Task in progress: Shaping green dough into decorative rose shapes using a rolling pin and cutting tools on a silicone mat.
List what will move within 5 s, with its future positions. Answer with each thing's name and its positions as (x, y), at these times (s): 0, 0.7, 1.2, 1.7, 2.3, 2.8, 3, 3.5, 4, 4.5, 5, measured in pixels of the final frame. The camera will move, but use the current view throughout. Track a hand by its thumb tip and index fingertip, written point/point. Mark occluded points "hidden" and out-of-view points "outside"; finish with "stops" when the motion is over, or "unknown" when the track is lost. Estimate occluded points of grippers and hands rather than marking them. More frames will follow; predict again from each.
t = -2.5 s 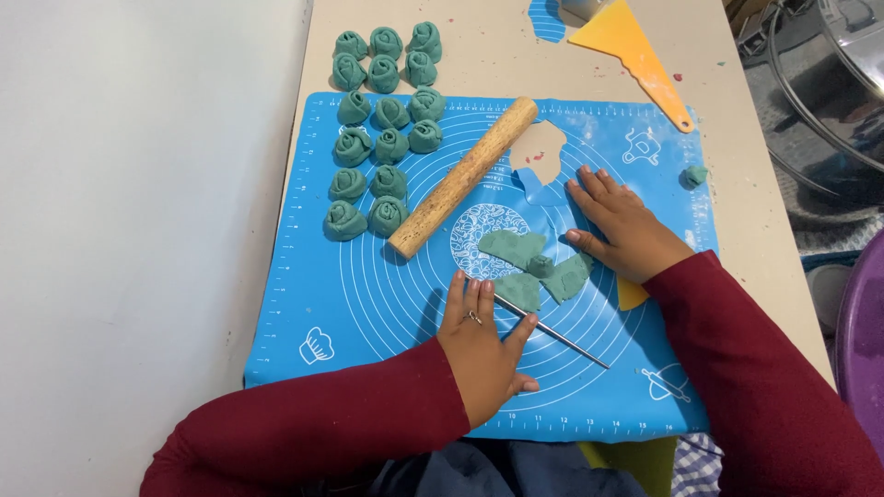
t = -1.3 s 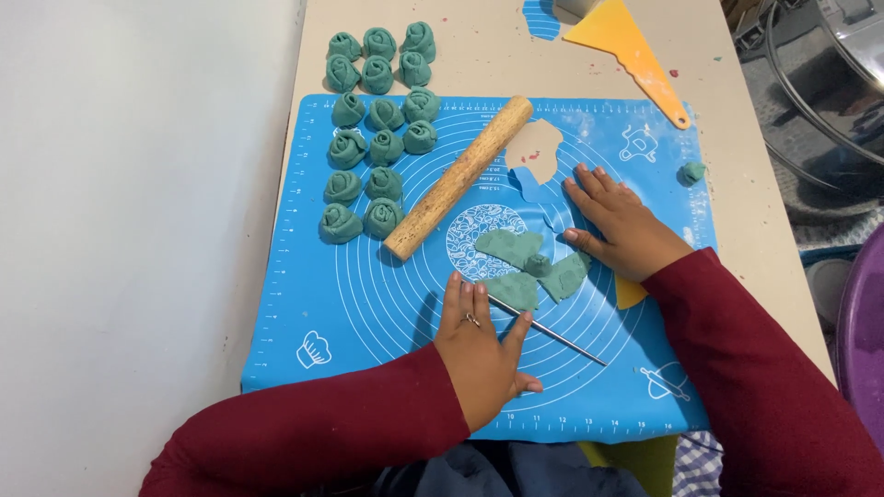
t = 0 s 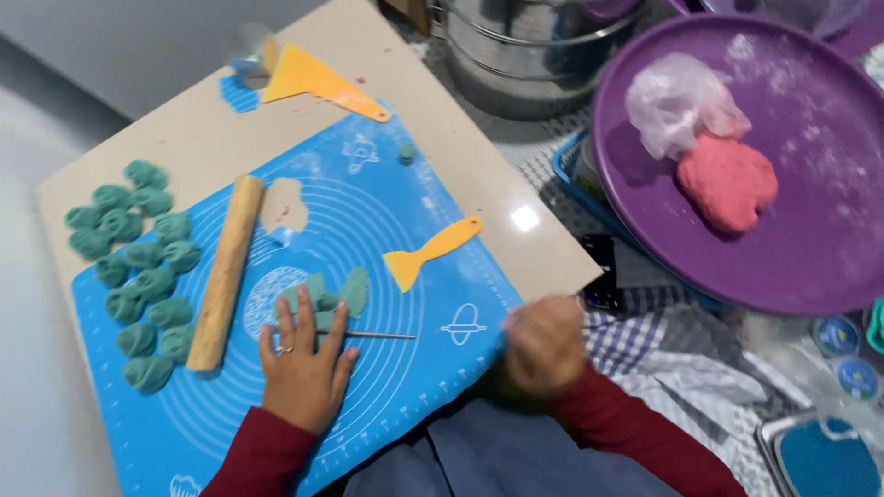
flat green dough petal: (355, 291) (355, 291) (355, 291) (355, 291) (355, 291) (355, 291) (355, 291) (355, 291) (355, 291) (339, 297) (324, 290)
left hand: (354, 350)/(342, 303) (397, 177)/(408, 153) (384, 181)/(412, 164) (379, 164)/(392, 169) (450, 221)/(446, 218) (307, 197)/(316, 177) (245, 281)/(241, 262) (288, 296)/(289, 292) (291, 308)/(301, 290) (305, 309)/(308, 298) (317, 315)/(310, 300)
right hand: (521, 331)/(505, 329) (458, 295)/(453, 269) (456, 294)/(453, 268) (455, 290)/(457, 269) (452, 294)/(455, 277) (448, 296)/(446, 281) (461, 287)/(452, 270) (355, 279)/(341, 267) (356, 290)/(339, 275) (333, 278)/(320, 271) (313, 273)/(306, 256)

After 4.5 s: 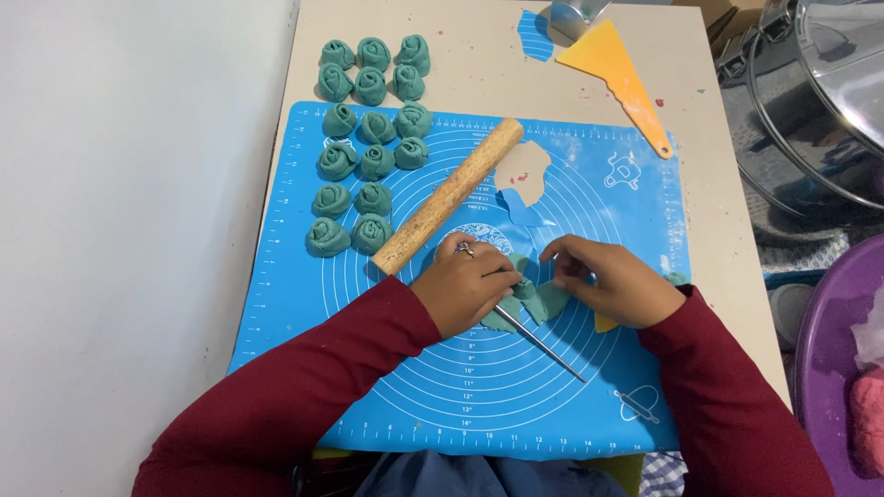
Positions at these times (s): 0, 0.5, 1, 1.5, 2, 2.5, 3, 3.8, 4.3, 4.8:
flat green dough petal: (547, 301) (546, 288) (542, 279) (539, 271) (524, 272) hidden hidden hidden hidden hidden
left hand: (508, 289)/(514, 280) (528, 308)/(518, 284) (529, 303)/(517, 278) (514, 289)/(517, 281) (508, 285)/(517, 277) (514, 281)/(514, 265) (513, 287)/(512, 286) (508, 282)/(508, 279) (511, 280)/(512, 280) (519, 281)/(508, 277)
right hand: (556, 282)/(544, 265) (551, 268)/(548, 245) (549, 262)/(541, 249) (537, 281)/(529, 255) (529, 273)/(530, 267) (525, 294)/(516, 273) (523, 293)/(521, 275) (523, 286)/(517, 278) (530, 281)/(523, 274) (531, 288)/(523, 280)

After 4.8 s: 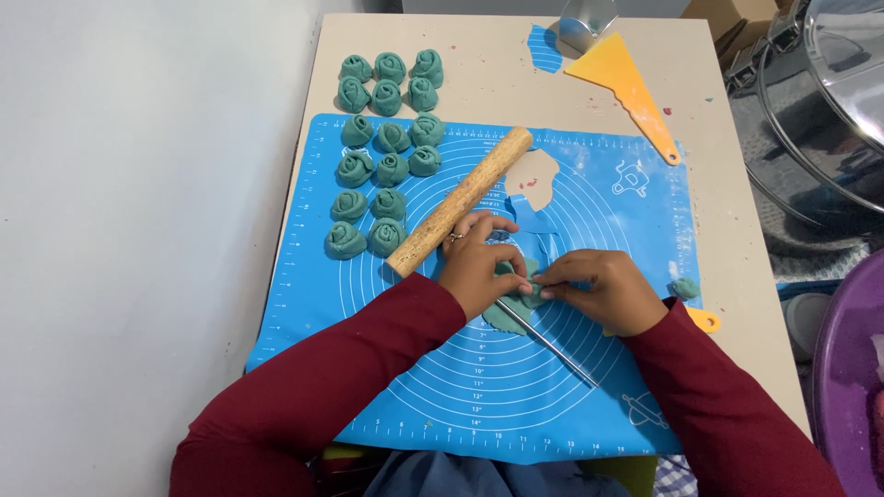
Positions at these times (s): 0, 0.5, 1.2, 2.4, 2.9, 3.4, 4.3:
left hand: (529, 283)/(519, 278) (526, 280)/(517, 272) (531, 272)/(521, 243) (506, 261)/(512, 235) (502, 268)/(499, 255) (511, 266)/(513, 249) (511, 273)/(513, 239)
right hand: (541, 289)/(533, 281) (545, 289)/(537, 282) (541, 288)/(539, 284) (556, 270)/(545, 267) (548, 273)/(533, 258) (535, 305)/(535, 279) (532, 303)/(526, 267)

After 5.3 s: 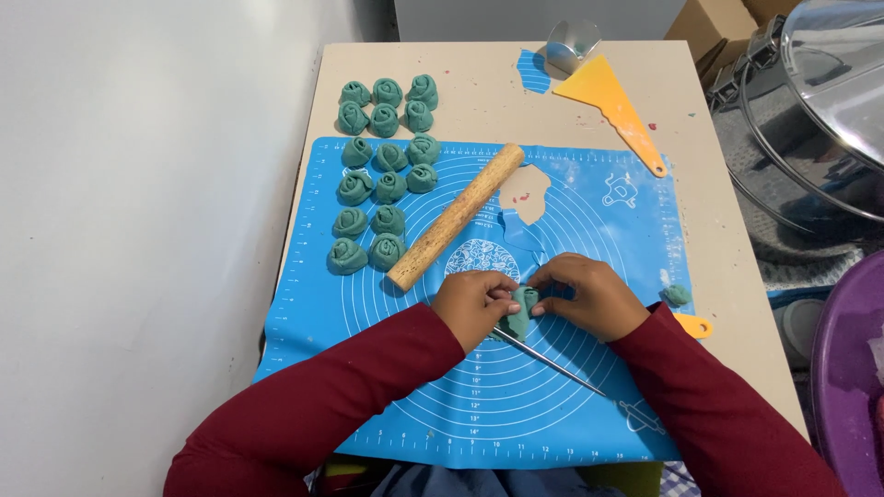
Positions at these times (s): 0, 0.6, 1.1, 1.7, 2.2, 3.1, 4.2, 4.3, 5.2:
flat green dough petal: (506, 331) (506, 331) (506, 331) (506, 331) (506, 331) (506, 331) (512, 325) (512, 324) (500, 314)
left hand: (514, 305)/(515, 287) (519, 305)/(521, 287) (517, 302)/(520, 284) (510, 294)/(520, 283) (516, 290)/(520, 283) (509, 287)/(506, 287) (507, 312)/(506, 305) (507, 311)/(506, 305) (532, 404)/(505, 395)

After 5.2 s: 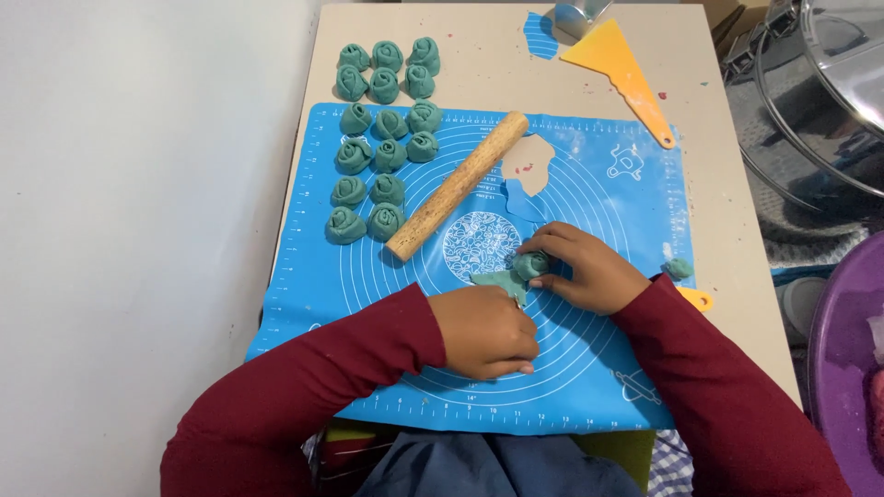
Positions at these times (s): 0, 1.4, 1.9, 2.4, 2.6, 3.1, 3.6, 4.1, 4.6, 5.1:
thin metal rod: hidden hidden hidden (474, 254) (466, 273) (480, 230) stops
right hand: (533, 284)/(517, 254) (528, 278)/(520, 245) (529, 283)/(514, 251) (525, 284)/(519, 250) (526, 283)/(519, 250) (525, 283)/(518, 251) (524, 280)/(516, 248) (530, 282)/(518, 251) (533, 282)/(517, 255) (538, 271)/(534, 235)

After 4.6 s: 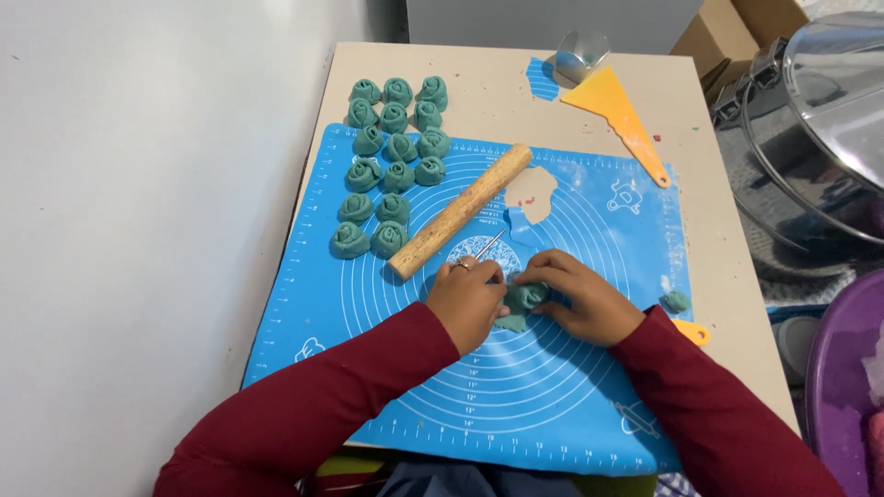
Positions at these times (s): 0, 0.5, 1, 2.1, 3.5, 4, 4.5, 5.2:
green dough rosebud: (528, 294) (544, 280) (524, 289) (516, 310) (520, 309) stops
flat green dough petal: (510, 319) (501, 293) (499, 269) (506, 276) (521, 299) stops
left hand: (506, 306)/(498, 300) (510, 295)/(502, 257) (502, 286)/(479, 235) (493, 284)/(489, 240) (509, 295)/(517, 291) (518, 310)/(520, 296) (514, 297)/(516, 279) (513, 308)/(514, 297)
right hand: (533, 307)/(517, 280) (538, 296)/(535, 260) (531, 302)/(524, 264) (519, 326)/(514, 297) (523, 320)/(524, 296) (535, 300)/(528, 295) (529, 285)/(523, 281) (540, 297)/(536, 297)

